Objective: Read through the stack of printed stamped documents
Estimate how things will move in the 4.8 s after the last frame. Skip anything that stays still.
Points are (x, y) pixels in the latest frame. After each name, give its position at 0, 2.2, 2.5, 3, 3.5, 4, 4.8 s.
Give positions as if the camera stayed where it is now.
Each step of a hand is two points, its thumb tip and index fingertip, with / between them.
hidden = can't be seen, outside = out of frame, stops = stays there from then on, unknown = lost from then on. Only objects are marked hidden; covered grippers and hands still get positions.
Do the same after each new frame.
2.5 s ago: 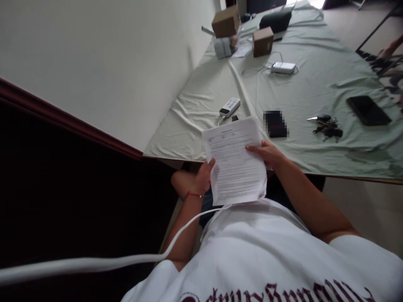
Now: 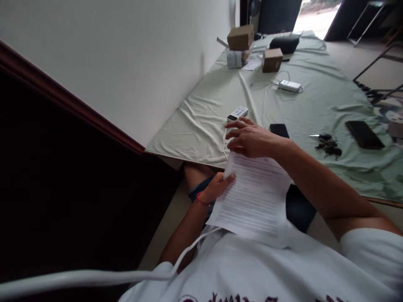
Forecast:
stack of printed stamped documents: (254, 193) (256, 177) (257, 174) (259, 171) (259, 171) (261, 168) (268, 170)
right hand: (231, 149)/(230, 153) (255, 138)/(253, 142) (254, 138)/(253, 143) (256, 135)/(253, 135) (251, 138)/(246, 132) (253, 134)/(248, 135) (256, 142)/(244, 136)

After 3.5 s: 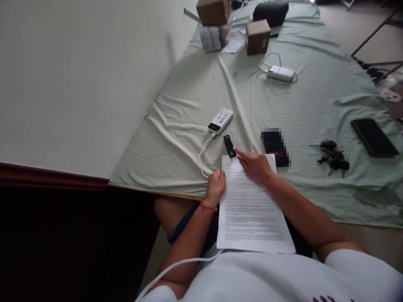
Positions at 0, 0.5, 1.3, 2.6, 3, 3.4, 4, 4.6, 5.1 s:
stack of printed stamped documents: (254, 203) (256, 202) (264, 201) (235, 179) (233, 175) (234, 175) (236, 170) stops
left hand: (223, 171)/(224, 179) (223, 171)/(225, 178) (228, 172)/(232, 179) (201, 162)/(204, 168) (204, 163)/(210, 168) (206, 164)/(210, 171) (214, 169)/(218, 170) stops
right hand: (239, 158)/(234, 149) (242, 155)/(236, 154) (247, 163)/(231, 155) unknown

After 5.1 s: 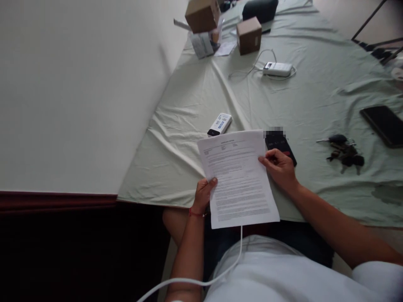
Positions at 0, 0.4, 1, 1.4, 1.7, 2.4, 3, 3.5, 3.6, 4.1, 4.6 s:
right hand: (260, 157)/(264, 158) (260, 158)/(263, 157) (262, 157)/(264, 156) (263, 165)/(265, 163) (269, 179)/(268, 178) (261, 158)/(264, 164) (262, 158)/(264, 157) (263, 157)/(265, 159) (264, 157)/(264, 158) (262, 158)/(268, 159) (258, 163)/(263, 159)

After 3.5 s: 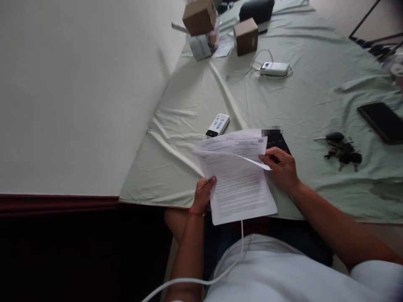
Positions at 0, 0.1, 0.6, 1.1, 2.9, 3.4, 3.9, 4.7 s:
stack of printed stamped documents: (237, 177) (237, 176) (237, 176) (236, 176) (230, 171) stops
right hand: (261, 156)/(262, 158) (261, 156)/(262, 157) (260, 157)/(266, 158) (256, 162)/(261, 158) (251, 181)/(248, 181) (251, 181)/(248, 181) (254, 172)/(246, 165) (254, 166)/(254, 158)

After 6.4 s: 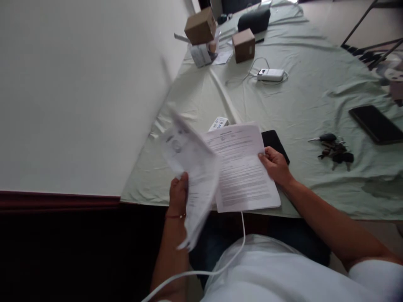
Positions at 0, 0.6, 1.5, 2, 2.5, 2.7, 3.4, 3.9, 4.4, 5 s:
stack of printed stamped documents: (224, 170) (235, 167) (234, 139) (240, 173) (238, 159) (238, 161) (244, 171) (251, 187) (246, 198) (244, 154)
right hand: (258, 154)/(259, 157) (258, 155)/(259, 156) (255, 163)/(252, 153) (255, 169)/(250, 164) (256, 165)/(248, 156) (255, 169)/(248, 161) (245, 148)/(246, 138) (227, 145)/(233, 150) (221, 160)/(211, 158) (255, 152)/(254, 142)

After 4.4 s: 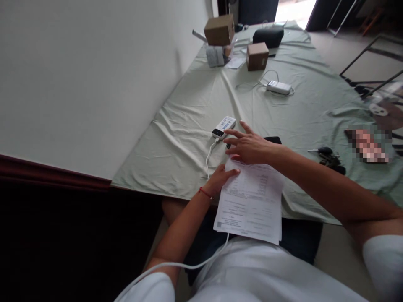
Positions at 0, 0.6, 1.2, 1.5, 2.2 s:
stack of printed stamped documents: (251, 195) (255, 151) (253, 146) (249, 145) (245, 158)
left hand: (242, 171)/(239, 170) (231, 150)/(233, 146) (234, 152)/(231, 141) (234, 156)/(231, 146) (218, 152)/(227, 150)
right hand: (231, 155)/(221, 152) (268, 150)/(266, 142) (268, 146)/(262, 135) (261, 151)/(255, 137) (261, 164)/(257, 165)

